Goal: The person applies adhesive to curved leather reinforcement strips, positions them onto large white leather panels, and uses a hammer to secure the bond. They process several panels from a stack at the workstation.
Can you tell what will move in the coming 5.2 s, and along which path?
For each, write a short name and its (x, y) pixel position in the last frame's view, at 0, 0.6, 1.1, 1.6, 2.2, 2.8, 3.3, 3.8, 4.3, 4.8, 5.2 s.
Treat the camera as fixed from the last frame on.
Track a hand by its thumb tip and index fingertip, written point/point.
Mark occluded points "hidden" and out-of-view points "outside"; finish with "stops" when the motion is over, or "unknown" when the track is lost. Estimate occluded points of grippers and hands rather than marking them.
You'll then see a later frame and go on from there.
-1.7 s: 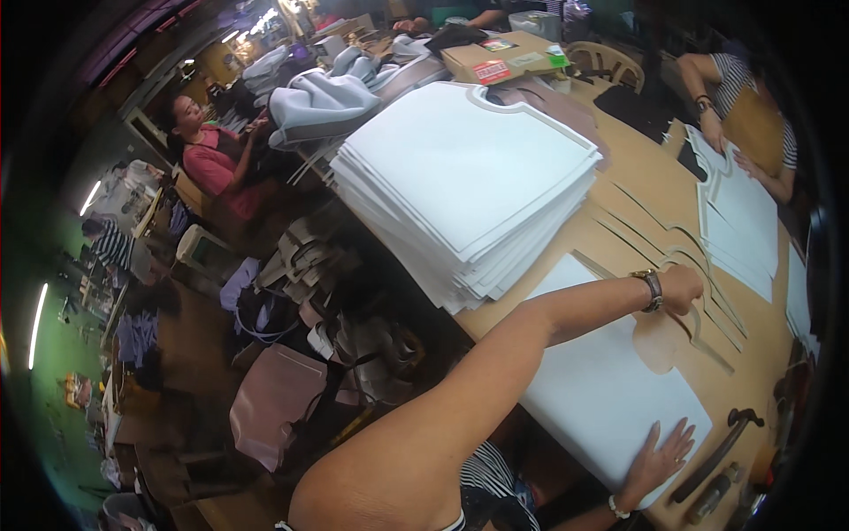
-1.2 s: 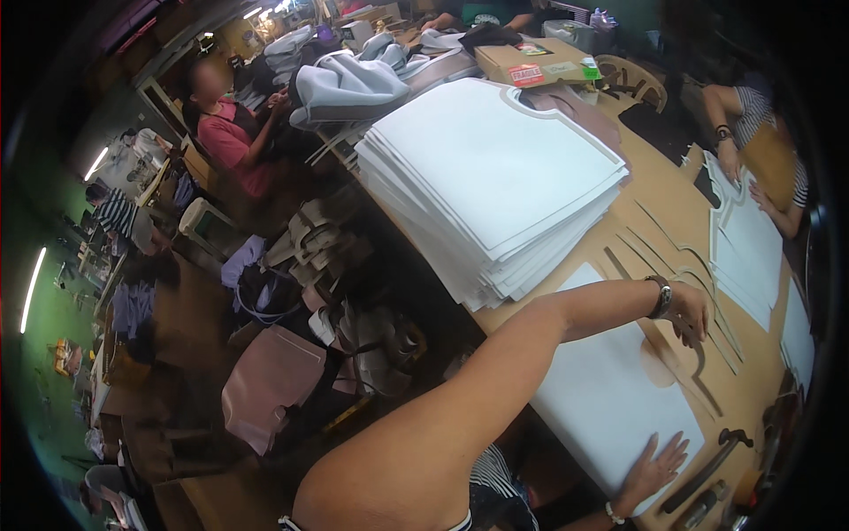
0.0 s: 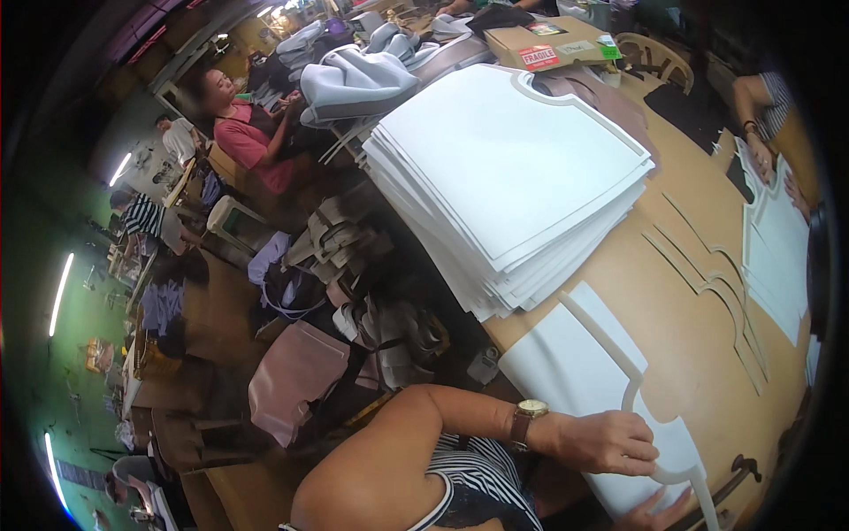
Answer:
curved beige reinforcement strip: (643, 458) (655, 466) (636, 460) (649, 430) (660, 428) (663, 426) (664, 425) (664, 424) (658, 420) (651, 413) (648, 413)
left hand: (631, 472)/(647, 464) (639, 490)/(643, 481) (614, 473)/(636, 470) (620, 431)/(644, 438) (619, 423)/(639, 429) (621, 416)/(641, 423) (621, 418)/(641, 423) (620, 415)/(643, 423) (618, 418)/(640, 423) stops
right hand: (665, 489)/(688, 492) (685, 500)/(701, 494) (659, 521)/(676, 522) (662, 510)/(673, 507) (669, 483)/(691, 481) (667, 478)/(691, 476) (665, 476)/(688, 475) (666, 476)/(689, 475) (670, 487)/(692, 478) (671, 481)/(691, 471) (666, 470)/(686, 458)

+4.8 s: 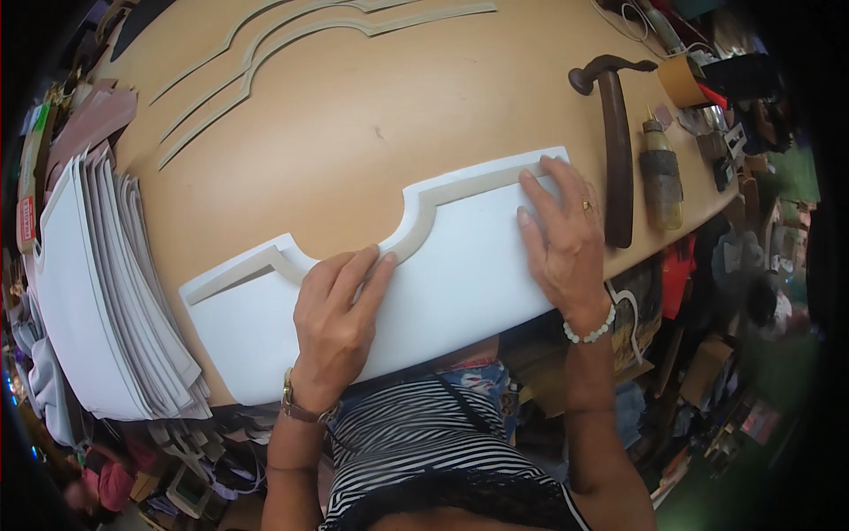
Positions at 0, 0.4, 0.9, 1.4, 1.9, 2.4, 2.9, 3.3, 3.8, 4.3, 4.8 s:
curved beige reinforcement strip: (358, 265) (365, 265) (378, 258) (412, 241) (376, 264) (367, 268) (368, 267) stops
left hand: (362, 291)/(388, 257) (368, 295)/(391, 258) (381, 295)/(395, 256) (294, 312)/(269, 288) (264, 316)/(198, 308) (256, 314)/(188, 301) (260, 314)/(188, 302) (261, 314)/(189, 303) (262, 312)/(203, 293) (261, 308)/(204, 291) (255, 302)/(214, 266)
right hand: (526, 213)/(532, 175) (499, 223)/(501, 182) (436, 243)/(447, 188) (437, 239)/(452, 182) (389, 275)/(352, 255) (374, 278)/(304, 255) (368, 281)/(298, 239) (369, 281)/(301, 239) (371, 281)/(302, 235) (367, 283)/(302, 236) (363, 279)/(303, 234)

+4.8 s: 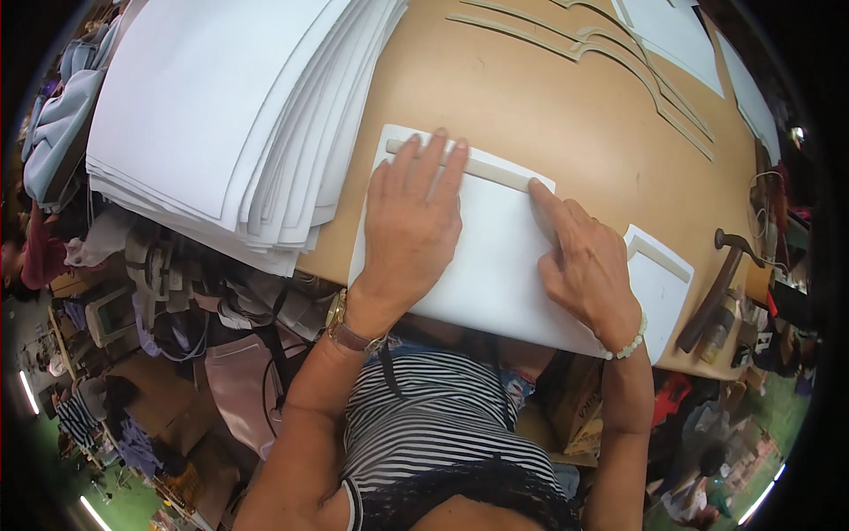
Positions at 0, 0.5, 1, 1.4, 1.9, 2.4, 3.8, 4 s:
left hand: (447, 203)/(457, 142) (447, 207)/(459, 166) (448, 207)/(454, 164) (437, 201)/(411, 159) (436, 200)/(407, 149) (403, 178)/(410, 143) (428, 197)/(450, 148) (416, 192)/(417, 144)
right hand: (555, 256)/(540, 188) (555, 259)/(539, 189) (555, 248)/(540, 188) (546, 240)/(539, 188) (546, 240)/(541, 188) (544, 239)/(541, 189) (518, 217)/(501, 163) (542, 225)/(542, 178)

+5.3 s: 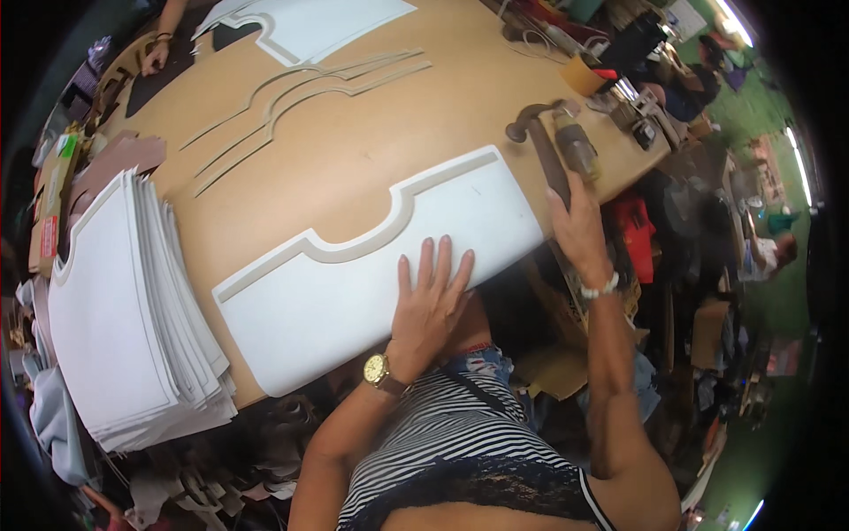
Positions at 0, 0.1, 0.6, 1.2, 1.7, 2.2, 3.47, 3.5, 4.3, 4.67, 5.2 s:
white notched leather panel: (382, 281) (382, 281) (382, 281) (382, 281) (382, 281) (382, 281) (382, 281) (382, 281) (386, 280) (314, 338) (99, 291)
curved beige reinforcement strip: (361, 247) (361, 247) (361, 247) (361, 247) (361, 247) (361, 247) (361, 247) (361, 247) (386, 253) (305, 313) (36, 245)
dark hammer with wooden handle: (547, 153) (527, 183) (472, 187) (458, 231) (425, 276) (359, 245) (508, 86) (515, 87) (519, 111) stops
left hand: (470, 296)/(472, 253) (476, 297)/(474, 252) (481, 300)/(460, 252) (449, 328)/(428, 292) (445, 325)/(429, 287) (446, 323)/(429, 287) (270, 328)/(227, 326) (270, 331)/(226, 330) (268, 353)/(238, 346) (195, 458)/(165, 437) (32, 333)/(18, 333)
right hand: (547, 198)/(558, 186) (535, 211)/(546, 194) (484, 228)/(491, 199) (484, 265)/(488, 237) (453, 290)/(457, 258) (400, 262)/(398, 235) (510, 117)/(522, 105) (512, 117)/(525, 107) (520, 200)/(534, 182) (508, 208)/(508, 187) (126, 227)/(125, 173)

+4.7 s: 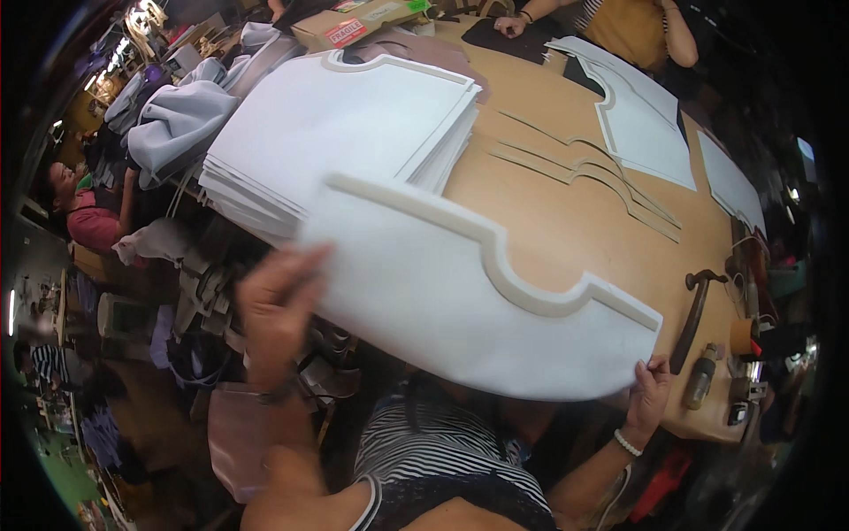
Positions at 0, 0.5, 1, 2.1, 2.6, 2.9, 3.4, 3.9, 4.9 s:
white notched leather panel: (478, 319) (339, 108) (336, 148) (327, 122) stops
curved beige reinforcement strip: (537, 303) (341, 23) (340, 68) hidden hidden hidden (346, 67) stops
notched leather panel, white with a pink face: (243, 438) (243, 438) (243, 438) (243, 438) (241, 423) (238, 391) (396, 395) (608, 351) (535, 345)
left hand: (318, 284)/(323, 246) (259, 57)/(242, 40) (302, 155)/(274, 140) (274, 432)/(255, 437) (263, 434)/(252, 434) (265, 371)/(264, 362) (372, 364)/(386, 341) (497, 291)/(513, 281) (592, 189)/(605, 184)
right hand: (639, 367)/(650, 355) (433, 109)/(457, 78) (441, 117)/(468, 84) (451, 246)/(488, 202) (468, 274)/(505, 241) (390, 327)/(376, 293) (453, 397)/(448, 380) (667, 379)/(680, 371) (601, 338)/(626, 325)

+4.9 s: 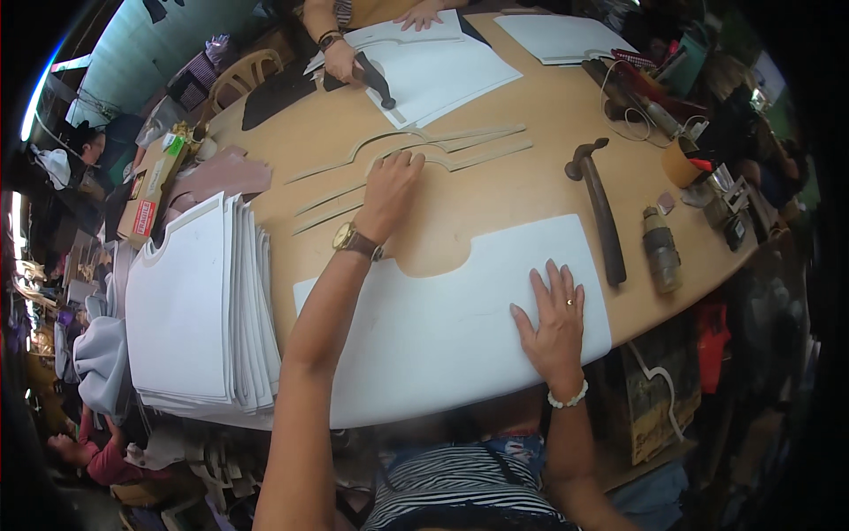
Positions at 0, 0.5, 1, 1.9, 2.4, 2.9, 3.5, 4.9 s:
curved beige reinforcement strip: (405, 159) (416, 183) (401, 175) (436, 362) (445, 339) stops
left hand: (408, 177)/(417, 160) (409, 191)/(417, 167) (403, 159)/(414, 158) (449, 373)/(468, 358) (431, 357)/(450, 336) (440, 358)/(463, 337) stops

